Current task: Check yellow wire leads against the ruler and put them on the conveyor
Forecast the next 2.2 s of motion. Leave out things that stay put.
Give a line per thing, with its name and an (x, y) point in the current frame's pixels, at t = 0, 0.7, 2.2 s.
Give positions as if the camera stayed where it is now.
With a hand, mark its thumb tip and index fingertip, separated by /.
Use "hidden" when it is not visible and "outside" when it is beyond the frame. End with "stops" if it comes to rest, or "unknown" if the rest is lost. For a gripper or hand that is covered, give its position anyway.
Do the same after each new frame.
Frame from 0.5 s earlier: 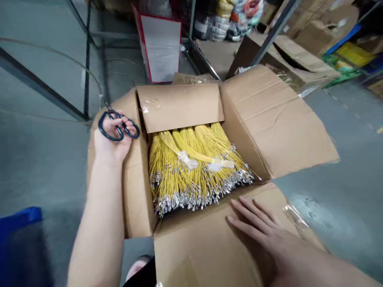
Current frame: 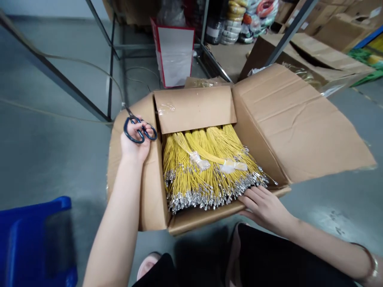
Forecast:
dark-handled scissors: (138, 128) (149, 128) (147, 127)
left hand: (145, 123)/(138, 118) (158, 128)/(150, 121) (156, 127)/(149, 120)
right hand: (240, 211)/(239, 203) (208, 122)/(206, 122) (215, 101)/(212, 88)

